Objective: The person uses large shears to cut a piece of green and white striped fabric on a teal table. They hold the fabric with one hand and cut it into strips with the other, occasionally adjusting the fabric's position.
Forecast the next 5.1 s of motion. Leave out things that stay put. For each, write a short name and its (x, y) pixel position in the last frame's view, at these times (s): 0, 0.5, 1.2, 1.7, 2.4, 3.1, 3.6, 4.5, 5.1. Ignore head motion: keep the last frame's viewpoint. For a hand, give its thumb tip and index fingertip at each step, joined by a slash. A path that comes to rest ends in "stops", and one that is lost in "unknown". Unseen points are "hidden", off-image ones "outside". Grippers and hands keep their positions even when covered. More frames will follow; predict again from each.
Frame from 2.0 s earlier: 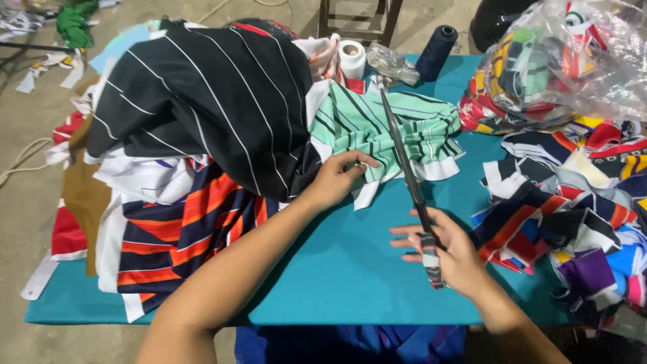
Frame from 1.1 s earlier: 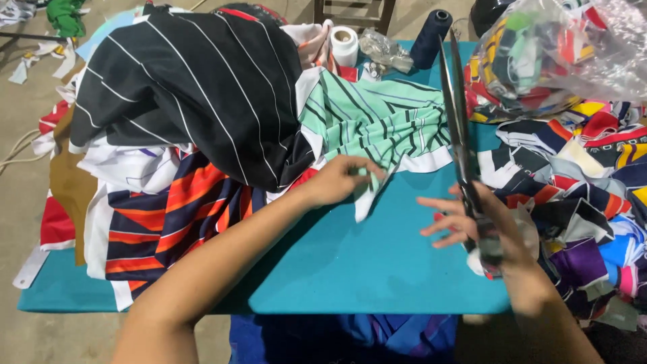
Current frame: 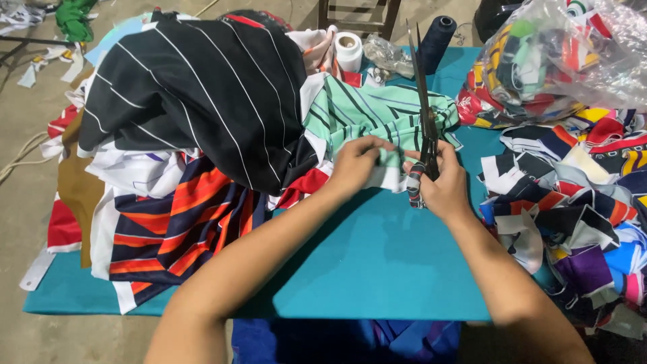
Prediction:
large black shears with cloth-wrapped handle: (427, 121) (428, 123) (430, 118) (425, 177) (412, 243) (397, 243) (394, 240) (389, 230) (390, 233)
left hand: (374, 150)/(393, 146) (337, 156)/(358, 157) (363, 159)/(380, 151) (362, 157)/(370, 142) (364, 158)/(367, 136) (360, 155)/(357, 119) (366, 170)/(370, 131) (370, 183)/(370, 129) (373, 184)/(372, 129)
right hand: (403, 164)/(424, 149) (404, 165)/(425, 148) (409, 167)/(447, 127) (462, 200)/(414, 193) (410, 258)/(430, 338) (432, 300)/(394, 256) (422, 295)/(392, 256) (398, 283)/(382, 247) (391, 282)/(381, 251)

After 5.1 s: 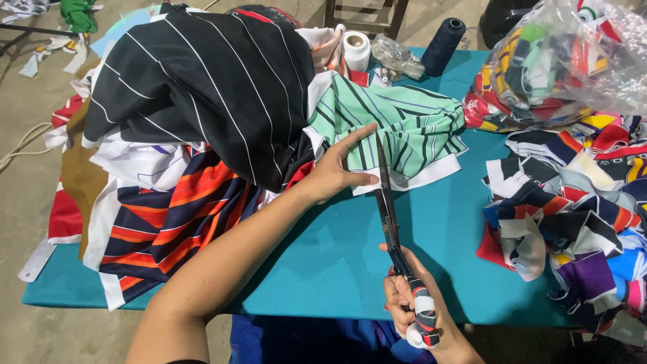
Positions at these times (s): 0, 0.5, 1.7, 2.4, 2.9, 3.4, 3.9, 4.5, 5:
left hand: (376, 180)/(376, 126) (375, 181)/(376, 126) (377, 158)/(377, 123) (371, 176)/(374, 123) (370, 177)/(375, 124) (370, 174)/(375, 124) (373, 175)/(375, 124) (373, 185)/(377, 124) (370, 162)/(378, 125)

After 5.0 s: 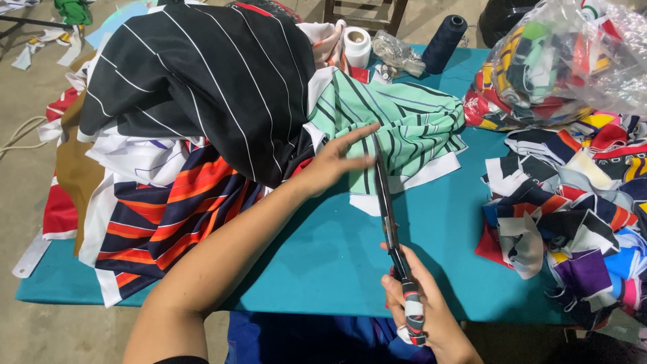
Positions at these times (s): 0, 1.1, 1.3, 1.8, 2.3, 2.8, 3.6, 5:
large black shears with cloth-wrapped handle: (389, 229) (417, 131) (448, 126) (479, 145) (428, 181) (414, 182) (370, 176) (374, 182)
left hand: (371, 160)/(378, 123) (359, 148)/(369, 125) (357, 162)/(375, 157) (363, 150)/(382, 139) (352, 136)/(353, 114) (352, 136)/(349, 102) (355, 149)/(340, 91) (363, 159)/(347, 93)
right hand: (384, 280)/(382, 243) (431, 185)/(433, 135) (450, 180)/(456, 130) (467, 190)/(461, 142) (496, 209)/(423, 189) (477, 201)/(406, 192) (380, 217)/(364, 197) (368, 221)/(363, 198)

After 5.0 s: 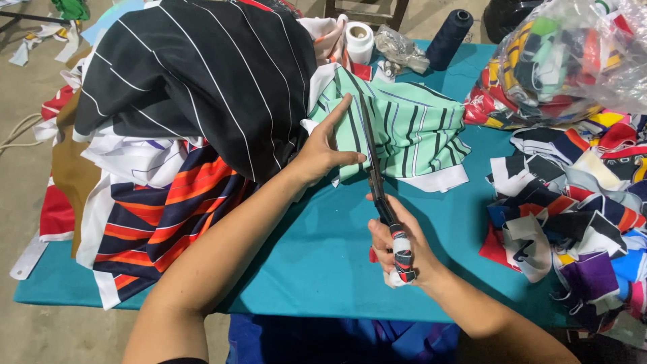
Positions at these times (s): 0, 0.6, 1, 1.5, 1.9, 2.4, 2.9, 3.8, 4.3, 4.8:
large black shears with cloth-wrapped handle: (376, 182) (377, 183) (428, 215) (443, 135) (427, 134) (522, 132) (413, 143) (429, 143) (426, 169) (415, 177)
mint green striped fabric: (390, 126) (392, 126) (392, 127) (389, 127) (384, 128) (388, 137) (384, 140) (392, 139) (389, 133) (390, 130)
left hand: (364, 159)/(349, 91) (364, 156)/(351, 92) (332, 117)/(340, 100) (360, 134)/(366, 112) (350, 131)/(359, 118) (372, 182)/(385, 153) (368, 162)/(384, 158) (356, 118)/(372, 115) (349, 108)/(350, 84) (347, 109)/(342, 76)
right hand: (370, 222)/(365, 199) (369, 224)/(366, 200) (449, 286)/(429, 233) (415, 192)/(445, 142) (421, 178)/(439, 145) (469, 153)/(529, 128) (405, 183)/(425, 147) (467, 195)/(417, 155) (495, 174)/(419, 204) (485, 184)/(406, 189)

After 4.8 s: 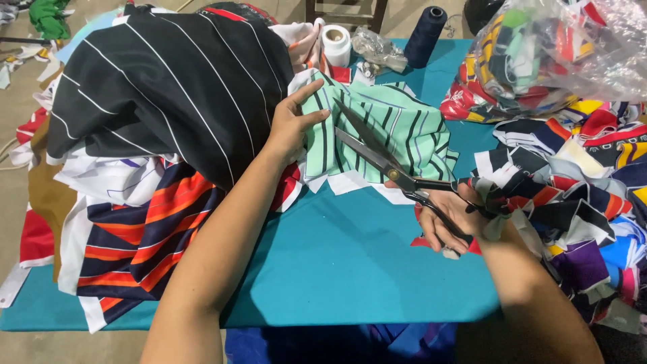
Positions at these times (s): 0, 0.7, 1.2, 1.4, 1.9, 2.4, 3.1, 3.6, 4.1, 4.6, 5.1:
large black shears with cloth-wrapped handle: (397, 176) (357, 163) (354, 170) (355, 168) (357, 167) (355, 168) (349, 170) (356, 167) (355, 169) (359, 168) (361, 166)
left hand: (327, 112)/(319, 80) (336, 121)/(320, 72) (333, 129)/(316, 79) (339, 135)/(323, 76) (341, 138)/(328, 79) (339, 137)/(327, 80) (322, 94)/(326, 79) (338, 126)/(323, 68) (342, 133)/(325, 75) (346, 141)/(332, 77) (350, 145)/(337, 77)
right hand: (465, 178)/(390, 188) (381, 192)/(340, 219) (367, 209)/(353, 181) (367, 207)/(354, 179) (360, 205)/(349, 183) (356, 206)/(348, 183) (348, 210)/(342, 187) (361, 208)/(350, 184) (352, 207)/(348, 184) (353, 205)/(349, 181) (355, 202)/(352, 179)

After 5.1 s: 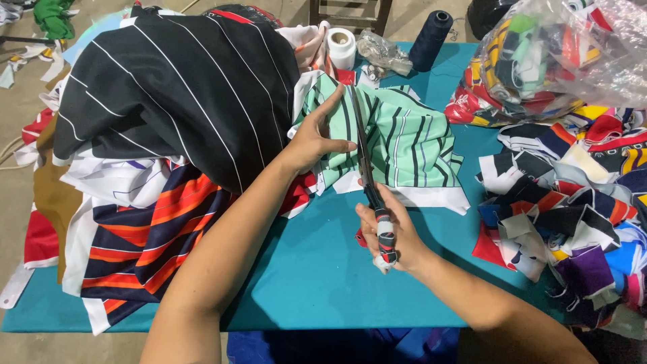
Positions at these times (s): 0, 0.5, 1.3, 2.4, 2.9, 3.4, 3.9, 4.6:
large black shears with cloth-wrapped handle: (366, 170) (367, 172) (393, 123) (438, 137) (423, 123) (424, 125) (442, 125) (420, 122)
mint green striped fabric: (384, 136) (381, 134) (374, 135) (369, 136) (369, 156) (371, 159) (368, 160) (369, 164)
left hand: (354, 148)/(342, 81) (304, 89)/(311, 77) (318, 116)/(335, 97) (348, 155)/(354, 148) (351, 181)/(360, 177) (348, 187)/(362, 181) (359, 217)/(365, 180) (359, 204)/(378, 173)
right hand: (359, 205)/(356, 182) (369, 209)/(365, 178) (380, 173)/(404, 128) (404, 166)/(447, 131) (406, 168)/(426, 126) (404, 166)/(434, 132) (411, 163)/(451, 130) (421, 172)/(436, 131)

